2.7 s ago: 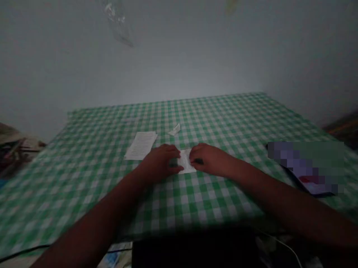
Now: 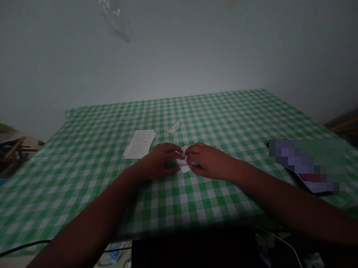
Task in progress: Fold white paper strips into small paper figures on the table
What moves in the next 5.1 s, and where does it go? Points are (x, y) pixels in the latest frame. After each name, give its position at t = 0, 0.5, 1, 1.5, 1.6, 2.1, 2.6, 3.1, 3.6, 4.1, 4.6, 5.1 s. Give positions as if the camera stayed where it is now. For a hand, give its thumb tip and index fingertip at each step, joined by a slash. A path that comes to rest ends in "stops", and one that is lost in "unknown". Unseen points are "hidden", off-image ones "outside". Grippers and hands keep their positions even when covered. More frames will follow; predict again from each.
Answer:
small white printed paper: (185, 161) (184, 158) (183, 155) (183, 154) (183, 153) (187, 168) (187, 170) (187, 170) (187, 171) (188, 174) (188, 177) (183, 168)
left hand: (178, 169)/(185, 160) (177, 158)/(179, 158) (176, 157)/(179, 156) (178, 155)/(178, 153) (179, 156)/(176, 153) (189, 164)/(183, 155) (188, 163)/(181, 158) (188, 163)/(181, 160) (188, 163)/(181, 160) (184, 160)/(183, 158) (185, 159)/(182, 156) (176, 156)/(176, 154)
right hand: (191, 166)/(189, 167) (190, 173)/(184, 161) (188, 161)/(186, 158) (187, 157)/(184, 157) (187, 156)/(185, 158) (188, 153)/(190, 157) (186, 156)/(189, 160) (186, 155)/(188, 161) (186, 155)/(189, 160) (185, 159)/(189, 163) (186, 159)/(187, 162) (185, 169)/(181, 167)

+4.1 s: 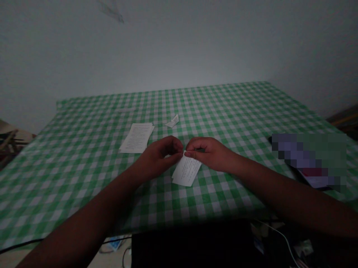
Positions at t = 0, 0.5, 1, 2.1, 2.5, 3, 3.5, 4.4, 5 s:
small white printed paper: (187, 169) (187, 172) (182, 164) (184, 163) (185, 163) (186, 163) (186, 162) (185, 162) (184, 159)
left hand: (184, 155)/(182, 153) (184, 154)/(180, 151) (175, 151)/(174, 148) (177, 161)/(175, 156) (178, 164)/(175, 156) (178, 164)/(180, 159) (183, 168)/(180, 160) stops
right hand: (184, 154)/(188, 159) (185, 154)/(186, 157) (184, 164)/(180, 162) (185, 167)/(181, 158) (185, 170)/(180, 158) (187, 161)/(184, 158) (191, 154)/(191, 156) (192, 148)/(193, 148) (191, 148)/(190, 149)

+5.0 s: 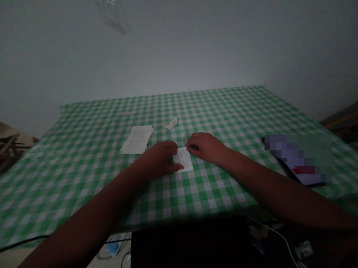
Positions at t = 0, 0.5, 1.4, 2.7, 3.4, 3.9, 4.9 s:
left hand: (182, 168)/(178, 159) (180, 167)/(177, 157) (179, 167)/(183, 154) stops
right hand: (189, 149)/(188, 150) (188, 150)/(188, 152) (190, 156)/(190, 158) (193, 167)/(190, 166) (190, 160)/(193, 159) (190, 152)/(193, 152) (190, 148)/(194, 150)

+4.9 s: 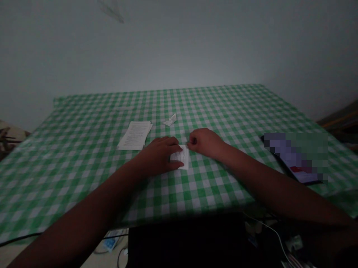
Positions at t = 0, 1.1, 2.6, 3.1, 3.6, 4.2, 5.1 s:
right hand: (189, 145)/(193, 147) (190, 146)/(193, 148) (189, 162)/(193, 163) (191, 168)/(194, 169) (191, 170)/(195, 170) (191, 167)/(194, 168) (190, 149)/(194, 150)

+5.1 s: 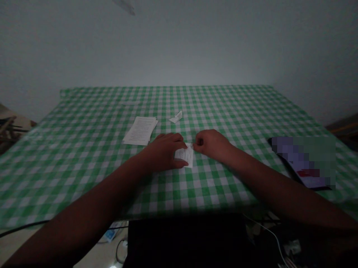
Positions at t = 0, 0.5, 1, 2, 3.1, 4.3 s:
right hand: (194, 146)/(199, 148) (195, 146)/(199, 148) (193, 148)/(197, 150) (193, 162)/(196, 162) (192, 156)/(196, 156) (192, 156)/(197, 155)

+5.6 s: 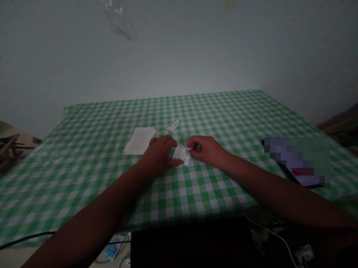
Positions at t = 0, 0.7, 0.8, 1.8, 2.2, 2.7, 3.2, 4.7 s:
left hand: (181, 162)/(177, 149) (179, 164)/(183, 158) (178, 165)/(183, 158) (178, 165)/(184, 162) (179, 166)/(184, 161) (181, 164)/(183, 156) (180, 165)/(184, 161) (180, 165)/(185, 163)
right hand: (191, 151)/(189, 150) (188, 164)/(185, 164) (188, 164)/(184, 164) (188, 165)/(184, 166) (185, 171)/(183, 162) (186, 163)/(185, 156) (188, 163)/(185, 161) (192, 164)/(189, 168)

